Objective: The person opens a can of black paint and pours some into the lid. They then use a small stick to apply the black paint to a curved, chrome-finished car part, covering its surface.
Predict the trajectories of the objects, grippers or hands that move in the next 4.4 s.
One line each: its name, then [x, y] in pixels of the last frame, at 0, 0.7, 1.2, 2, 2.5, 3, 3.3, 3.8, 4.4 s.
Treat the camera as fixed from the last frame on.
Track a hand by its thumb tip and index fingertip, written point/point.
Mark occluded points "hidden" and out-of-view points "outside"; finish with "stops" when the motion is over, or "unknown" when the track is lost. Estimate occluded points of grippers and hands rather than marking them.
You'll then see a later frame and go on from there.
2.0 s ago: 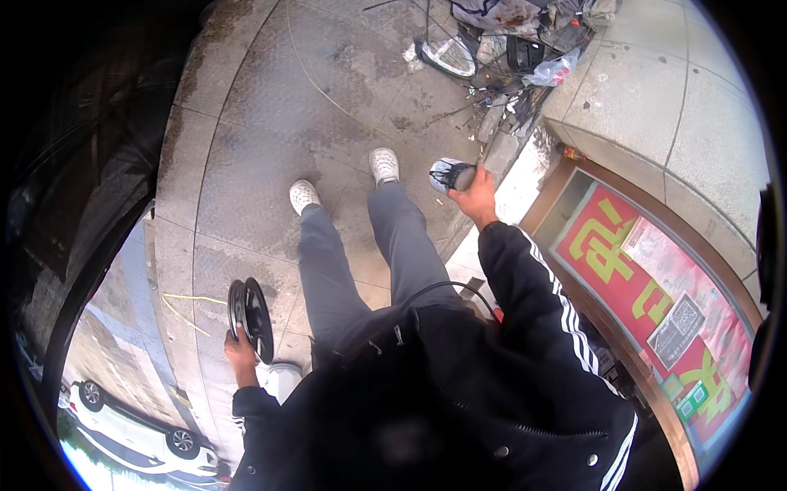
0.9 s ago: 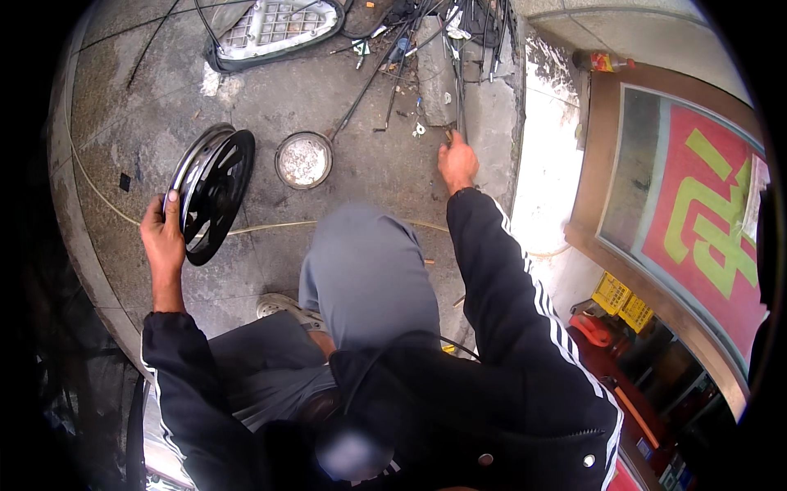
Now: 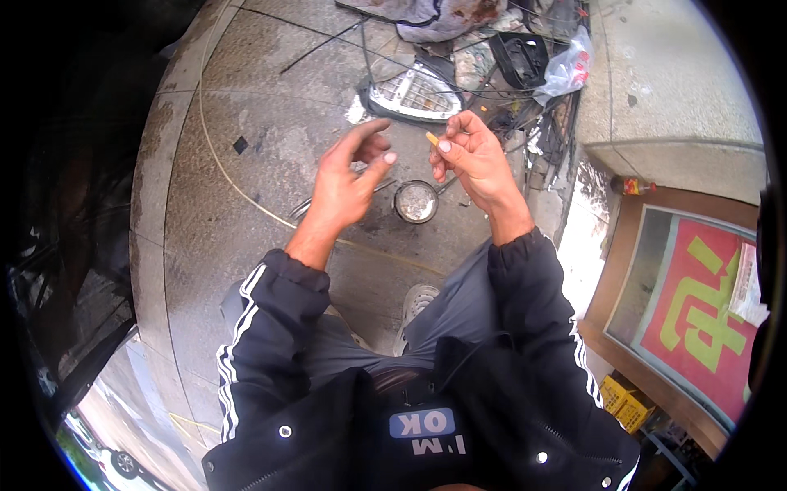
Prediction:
small yellow stick (cigarette butt): [434, 140] [287, 133] [320, 140] [338, 158] [247, 292] [291, 203] [330, 142] [312, 161] [334, 184]
left hand: [389, 156]/[385, 129] [278, 136]/[298, 140] [309, 142]/[325, 151] [282, 126]/[295, 127] [277, 137]/[324, 126] [313, 151]/[348, 142] [310, 166]/[301, 147] [309, 177]/[293, 160] [319, 198]/[318, 183]
right hand: [441, 141]/[448, 132] [421, 103]/[433, 72] [324, 146]/[322, 137] [340, 166]/[327, 165] [277, 222]/[270, 216] [381, 92]/[378, 91] [334, 135]/[330, 139] [315, 164]/[313, 146] [338, 185]/[333, 161]

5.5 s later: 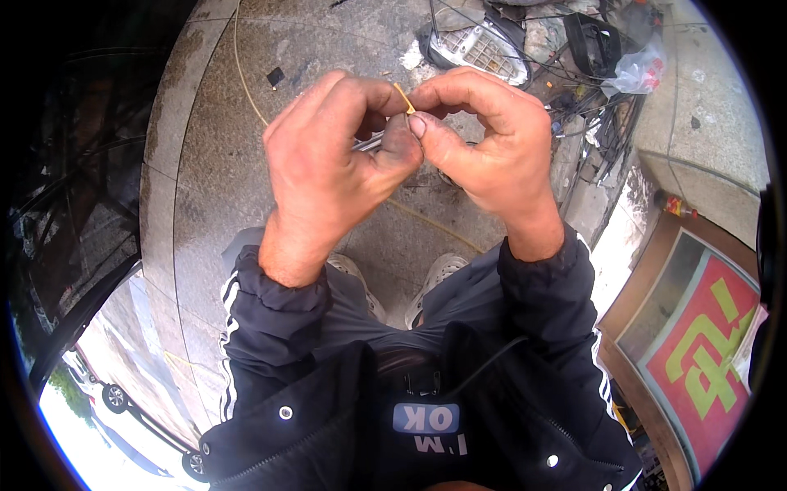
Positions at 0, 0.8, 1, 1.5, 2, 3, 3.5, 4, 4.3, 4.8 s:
blue and white paint can: [448, 176] [448, 176] [448, 176] [448, 176] [448, 176] [448, 176] [448, 176] [448, 176] [448, 176] [472, 172]
round paint can lid: [461, 169] [461, 169] [461, 169] [461, 169] [461, 169] [461, 169] [461, 169] [461, 169] [461, 169] [485, 169]
small yellow stick (cigarette butt): [406, 102] [416, 77] [412, 79] [408, 86] [398, 101] [425, 89] [414, 111] [430, 111] hidden hidden
left hand: [406, 120]/[391, 107] [403, 107]/[389, 82] [401, 104]/[389, 83] [391, 106]/[389, 91] [395, 121]/[380, 108] [389, 93]/[385, 77] [411, 107]/[404, 92] [422, 103]/[411, 88] [462, 94]/[458, 73] [459, 186]/[486, 146]
right hand: [414, 122]/[421, 99] [428, 93]/[429, 85] [422, 101]/[432, 89] [421, 108]/[431, 95] [411, 114]/[400, 104] [433, 76]/[418, 63] [417, 93]/[414, 74] [435, 90]/[424, 77] [489, 93]/[480, 75] [499, 187]/[510, 153]

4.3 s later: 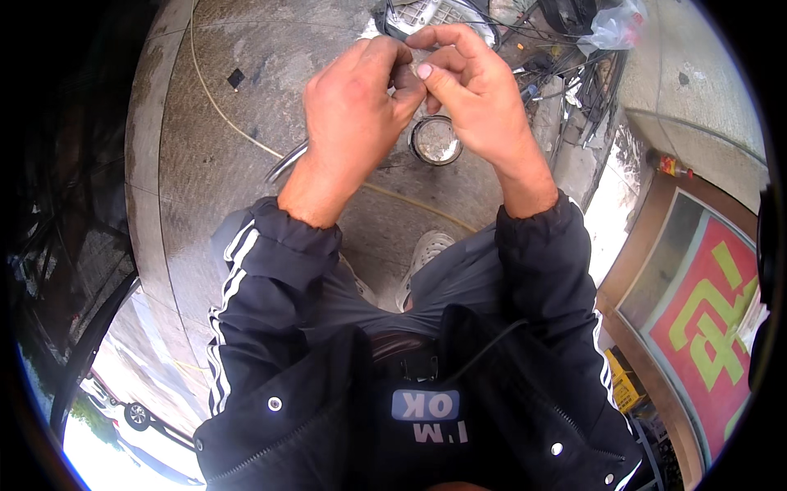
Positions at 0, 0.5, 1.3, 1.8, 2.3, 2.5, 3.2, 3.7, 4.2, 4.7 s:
blue and white paint can: [434, 142] [461, 144] [454, 157] [442, 157] [449, 158] [452, 162] [585, 177] [601, 198] [591, 190] [601, 199]
round paint can lid: [435, 140] [453, 141] [439, 153] [427, 155] [435, 158] [440, 161] [538, 143] [550, 160] [538, 158] [552, 170]
left hand: [402, 68]/[393, 46] [429, 162]/[452, 117] [434, 169]/[428, 126] [425, 179]/[409, 133] [433, 183]/[410, 137] [436, 184]/[416, 138] [479, 193]/[527, 88] [510, 198]/[515, 92] [470, 180]/[504, 87] [473, 185]/[522, 100]
right hand: [428, 63]/[416, 45] [473, 157]/[481, 121] [425, 179]/[442, 130] [420, 181]/[431, 134] [429, 177]/[437, 136] [432, 175]/[439, 138] [515, 168]/[480, 89] [513, 202]/[508, 91] [506, 202]/[499, 95] [515, 209]/[517, 104]

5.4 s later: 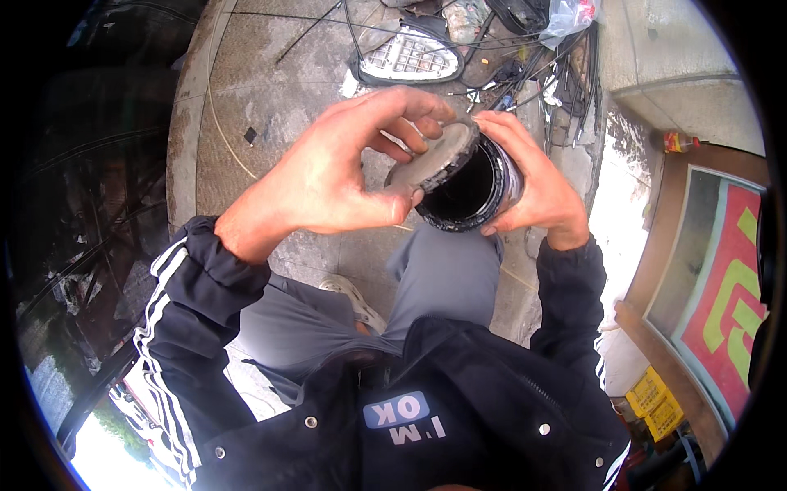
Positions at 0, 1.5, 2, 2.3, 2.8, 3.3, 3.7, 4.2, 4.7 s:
blue and white paint can: [475, 183] [500, 153] [508, 151] [514, 151] [521, 148] [528, 146] [545, 144] [550, 137] [538, 151]
round paint can lid: [433, 161] [436, 138] [449, 142] [458, 147] [467, 146] [469, 145] [464, 137] [437, 111] [432, 109]
left hand: [400, 195]/[440, 122] [405, 137]/[423, 132] [421, 142]/[437, 138] [433, 143]/[446, 142] [443, 141]/[454, 140] [444, 140]/[458, 138] [431, 134]/[451, 128] [407, 121]/[425, 111] [400, 115]/[414, 110]
right hand: [486, 234]/[471, 126] [498, 193]/[497, 109] [511, 186]/[491, 107] [519, 186]/[486, 107] [525, 186]/[479, 105] [532, 186]/[487, 100] [527, 195]/[530, 91] [518, 182]/[556, 89] [529, 205]/[533, 93]

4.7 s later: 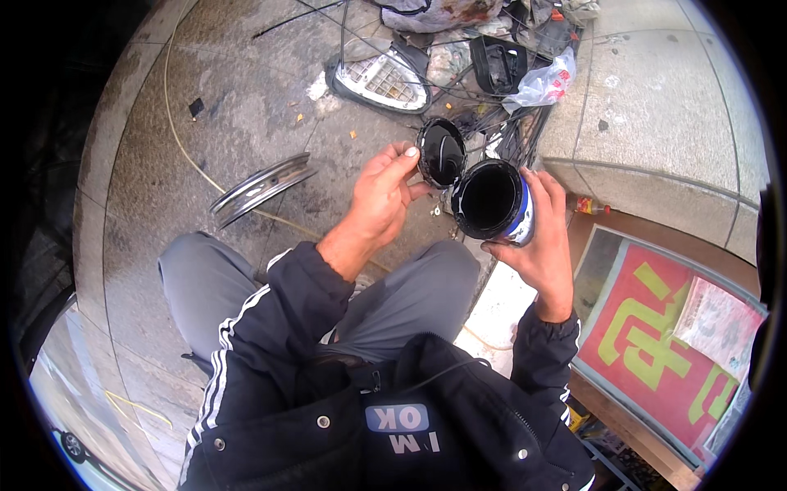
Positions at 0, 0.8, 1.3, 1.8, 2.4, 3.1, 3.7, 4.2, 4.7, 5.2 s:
blue and white paint can: [497, 205] [459, 192] [474, 167] [442, 154] [360, 146] [347, 148] stops
round paint can lid: [441, 153] [415, 102] [434, 102] [370, 92] [135, 172] [182, 103] [130, 103] [108, 104] [86, 132] [93, 126]
small yellow stick (cigarette butt): hidden hidden hidden hidden hidden [388, 112] [386, 126] [384, 137] [266, 178] [270, 177]
left hand: [412, 149]/[422, 148] [354, 106]/[387, 93] [373, 136]/[405, 105] [289, 115]/[330, 83] [98, 217]/[106, 175] [139, 130]/[156, 99] [97, 145]/[103, 112] [81, 140]/[82, 112] [67, 151]/[70, 122] [72, 144]/[76, 116]
right hand: [492, 248]/[528, 171] [503, 212]/[463, 162] [478, 208]/[489, 139] [426, 179]/[468, 134] [355, 170]/[384, 132] [392, 118]/[394, 112] [369, 139]/[370, 135] [386, 142]/[387, 137] [275, 183]/[275, 176] [281, 179]/[280, 173]

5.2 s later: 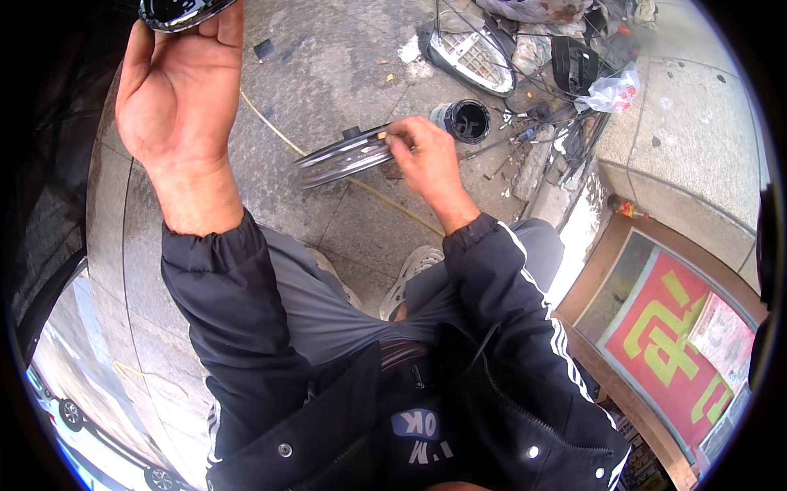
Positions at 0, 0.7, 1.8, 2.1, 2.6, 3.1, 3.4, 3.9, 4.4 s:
round paint can lid: [187, 9] outside [402, 16] [390, 16] [281, 30] [302, 18] [305, 26] stops
small yellow stick (cigarette butt): [382, 135] [400, 131] [449, 42] [441, 48] [382, 137] [373, 140] [410, 127] [412, 123] [402, 125]
left hand: [137, 33]/outside [160, 21]/outside [328, 11]/outside [314, 15]/outside [204, 69]/[238, 24] [215, 56]/[252, 8] [218, 58]/[259, 13] [224, 55]/[265, 13] [232, 51]/[273, 11]
right hand: [396, 140]/[396, 133] [410, 132]/[416, 130] [465, 50]/[474, 35] [457, 54]/[461, 43] [394, 139]/[395, 132] [389, 141]/[391, 134] [412, 131]/[420, 128] [415, 124]/[428, 124] [410, 124]/[423, 123]

